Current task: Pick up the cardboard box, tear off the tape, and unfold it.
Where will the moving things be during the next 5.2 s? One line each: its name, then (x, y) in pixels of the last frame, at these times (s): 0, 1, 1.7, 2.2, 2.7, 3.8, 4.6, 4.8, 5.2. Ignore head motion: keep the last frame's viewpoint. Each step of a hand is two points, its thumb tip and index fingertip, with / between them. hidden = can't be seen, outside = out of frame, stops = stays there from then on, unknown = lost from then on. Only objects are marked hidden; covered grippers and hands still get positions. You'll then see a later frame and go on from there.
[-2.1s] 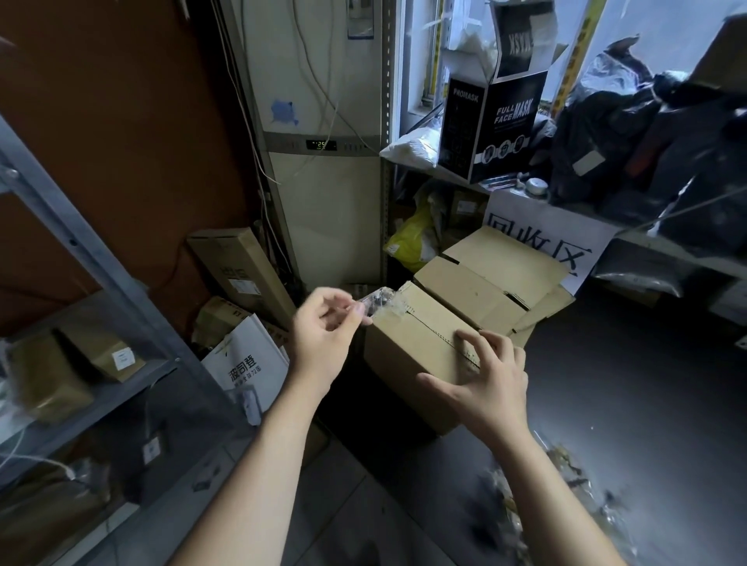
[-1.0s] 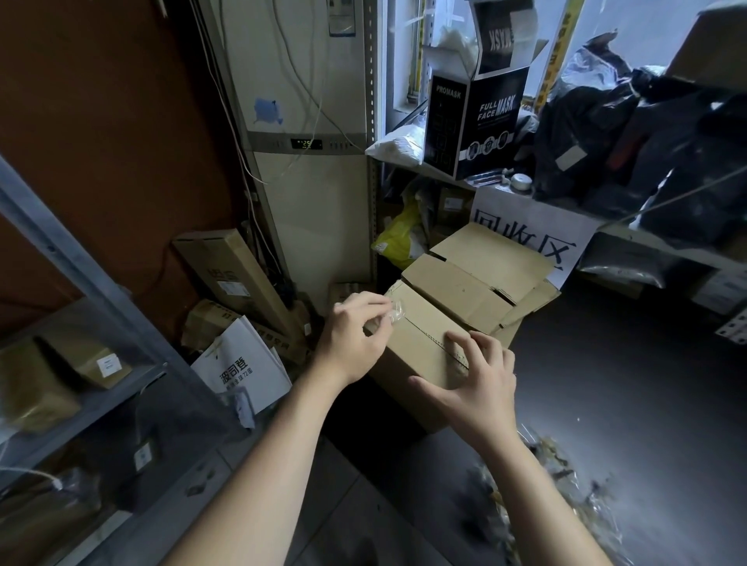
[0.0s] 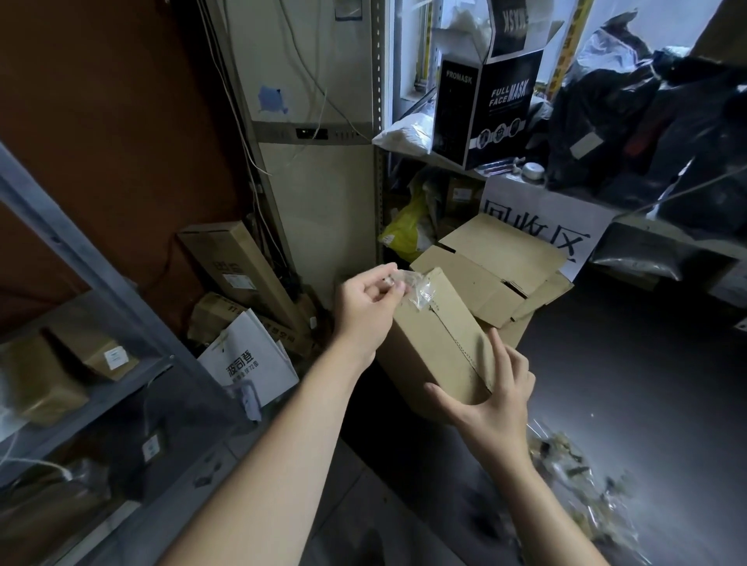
small brown cardboard box: (434, 344) (442, 367) (453, 380) (455, 387) (457, 382) (456, 377) (447, 384) (425, 375) (388, 349)
strip of clear packing tape: (412, 287) (436, 322) (471, 363) (492, 368) (504, 379) (549, 427) hidden hidden hidden
left hand: (399, 287)/(395, 268) (417, 301)/(415, 277) (470, 356)/(475, 344) (472, 363)/(486, 332) (481, 383)/(476, 345) (491, 382)/(475, 342) (467, 402)/(457, 354) (438, 395)/(429, 343) (404, 360)/(387, 291)
right hand: (429, 387)/(490, 328) (434, 391)/(504, 316) (453, 393)/(492, 339) (486, 382)/(504, 338) (517, 378)/(519, 370) (569, 433)/(571, 419) (500, 426)/(520, 392) (492, 395)/(485, 379) (433, 339)/(432, 331)

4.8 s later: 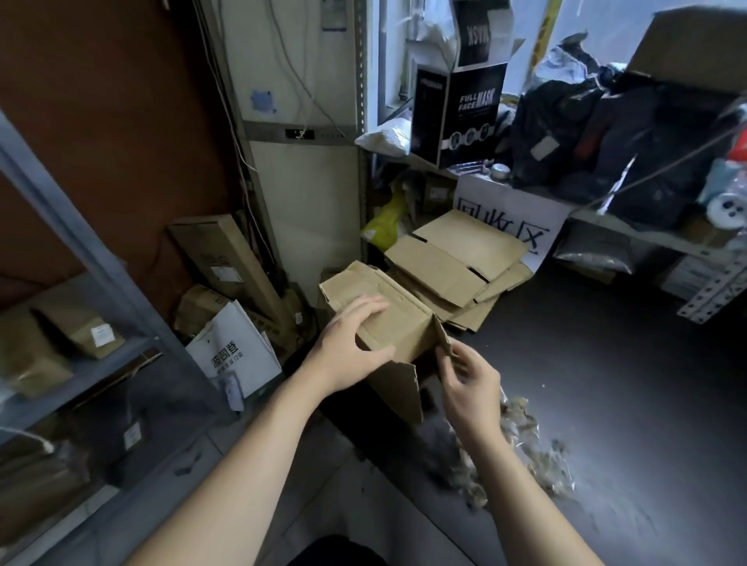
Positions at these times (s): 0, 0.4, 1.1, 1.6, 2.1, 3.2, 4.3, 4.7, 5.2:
small brown cardboard box: (383, 333) (356, 310) (359, 298) (343, 274) (329, 290) (434, 263) (456, 258) (457, 257) (459, 251)
left hand: (392, 348)/(387, 304) (363, 316)/(349, 255) (314, 272)/(295, 230) (359, 283)/(305, 224) (344, 292)/(343, 282) (386, 283)/(376, 248) (415, 241)/(416, 229) (423, 241)/(421, 219) (534, 283)/(549, 246)
right hand: (442, 350)/(437, 337) (387, 295)/(387, 290) (410, 317)/(402, 286) (378, 294)/(392, 272) (335, 309)/(328, 300) (480, 310)/(513, 291) (466, 274)/(490, 268) (468, 279)/(496, 270) (583, 322)/(622, 301)

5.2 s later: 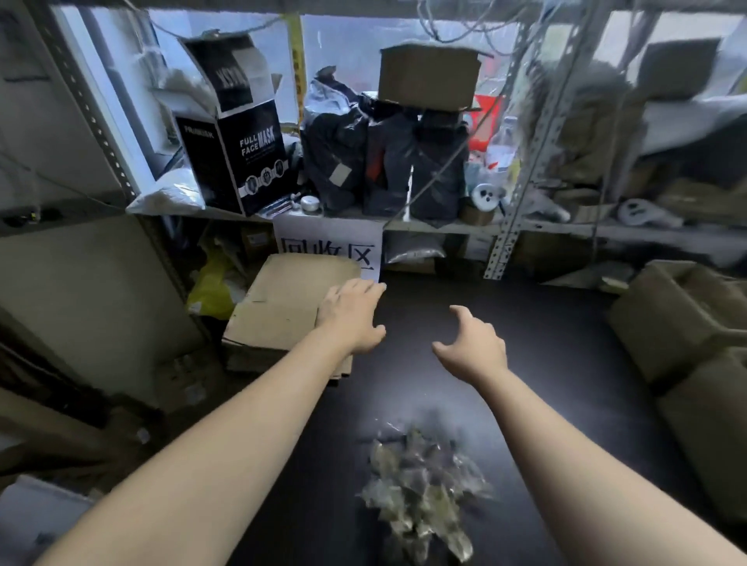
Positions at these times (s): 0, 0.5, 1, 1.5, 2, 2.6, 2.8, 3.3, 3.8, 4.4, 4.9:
small brown cardboard box: (712, 426) (712, 426) (712, 426) (731, 431) (737, 432) (604, 386) (505, 361) (339, 358) (278, 388) (266, 390) (272, 416)
left hand: (384, 322)/(383, 280) (625, 405)/(625, 352) (680, 420)/(694, 376) (730, 412)/(704, 377) (740, 412)/(724, 361) (573, 376)/(565, 342) (464, 371)/(456, 331) (289, 406)/(265, 382) (221, 460)/(192, 437) (212, 459)/(220, 425) (268, 454)/(257, 433)
right hand: (436, 339)/(454, 305) (722, 442)/(742, 406) outside outside outside (700, 429)/(702, 427) (578, 390)/(587, 383) (394, 392)/(401, 361) (321, 427)/(329, 390) (269, 440)/(308, 389) (287, 423)/(287, 401)

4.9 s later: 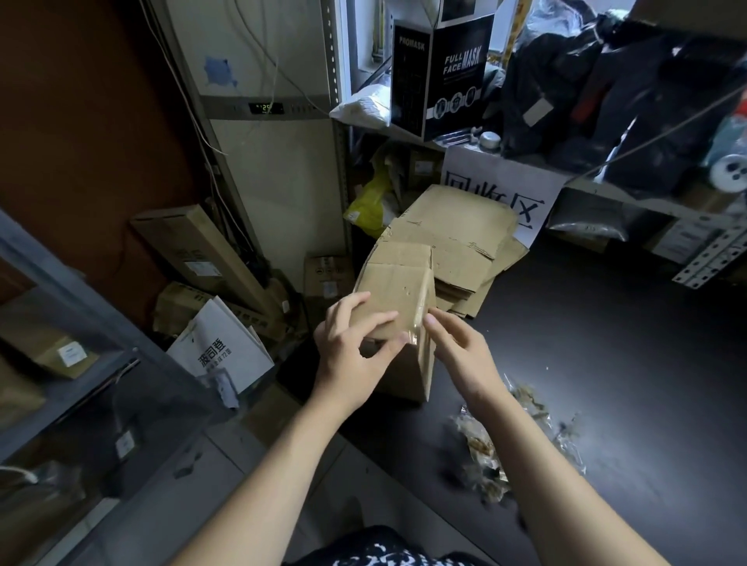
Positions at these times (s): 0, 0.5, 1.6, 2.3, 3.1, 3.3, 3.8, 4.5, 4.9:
small brown cardboard box: (394, 321) (410, 323) (420, 323) (395, 326) (390, 329) (388, 332) (396, 339) stops
strip of clear packing tape: (414, 331) (436, 335) (451, 331) (383, 337) (379, 333) (376, 331) (382, 332) (403, 336) (399, 329)
left hand: (403, 333)/(396, 316) (403, 347)/(400, 325) (427, 349)/(416, 318) (383, 341)/(379, 324) (366, 339)/(371, 343) (365, 341)/(370, 341) (367, 338)/(364, 336) (383, 341)/(377, 322) (379, 337)/(383, 339)
right hand: (427, 314)/(425, 303) (434, 346)/(436, 333) (460, 339)/(455, 341) (388, 343)/(398, 317) (381, 339)/(383, 325) (386, 329)/(379, 323) (393, 328)/(396, 333) (412, 339)/(416, 324) (409, 339)/(411, 318)

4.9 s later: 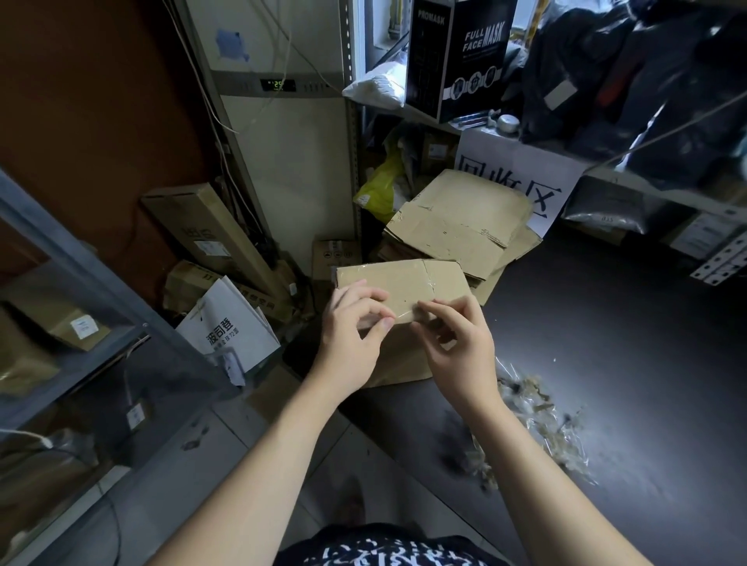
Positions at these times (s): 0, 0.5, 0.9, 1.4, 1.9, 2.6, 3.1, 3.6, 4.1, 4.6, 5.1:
small brown cardboard box: (404, 319) (400, 316) (395, 311) (399, 307) (403, 306) (407, 302) (402, 303) (407, 302) (399, 300) (400, 294) (382, 297)
strip of clear packing tape: (406, 314) (410, 313) (421, 312) (432, 322) (430, 321) (461, 327) (449, 320) (446, 319) (433, 312) (446, 311) (430, 308)
left hand: (386, 321)/(390, 323) (390, 332)/(395, 301) (399, 338)/(393, 289) (425, 341)/(410, 291) (424, 340)/(413, 291) (438, 325)/(420, 281) (416, 322)/(403, 277) (433, 323)/(413, 279) (425, 322)/(421, 283) (420, 324)/(422, 274) (415, 332)/(409, 284)
right hand: (416, 324)/(419, 303) (421, 320)/(417, 313) (442, 315)/(438, 321) (446, 316)/(444, 319) (436, 316)/(440, 318) (469, 324)/(482, 310) (450, 319)/(447, 321) (473, 318)/(468, 315) (451, 313)/(453, 311) (474, 323)/(473, 300) (434, 319)/(449, 302)

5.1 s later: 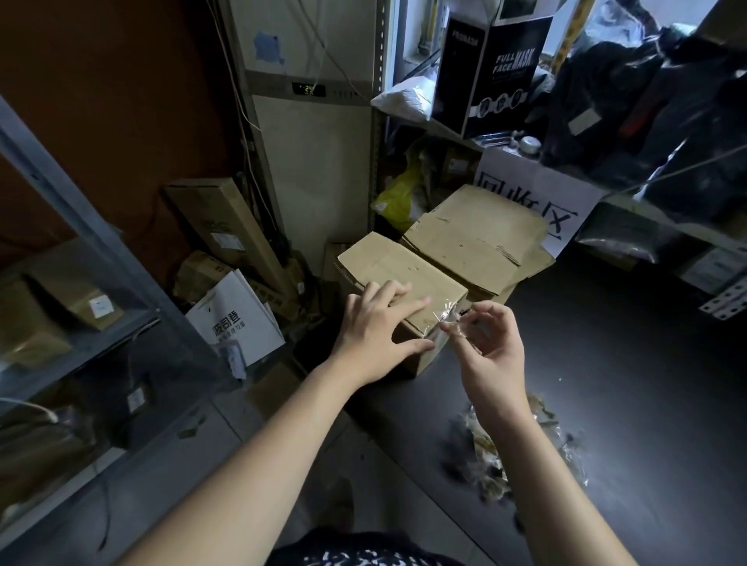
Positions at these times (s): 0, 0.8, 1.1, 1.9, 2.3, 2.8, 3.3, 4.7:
strip of clear packing tape: (448, 316) (456, 311) (459, 311) (465, 314) (463, 311) (460, 311) (457, 309) (432, 310)
left hand: (431, 338)/(428, 291) (448, 327)/(441, 285) (435, 324)/(440, 283) (447, 319)/(443, 278) (425, 318)/(423, 290) (431, 320)/(429, 290) (431, 314)/(429, 287) (424, 306)/(435, 276)
right hand: (452, 327)/(468, 312) (460, 319)/(466, 311) (450, 319)/(454, 312) (459, 323)/(461, 321) (463, 320)/(468, 298) (470, 317)/(468, 301) (462, 313)/(459, 315) (437, 322)/(428, 308)

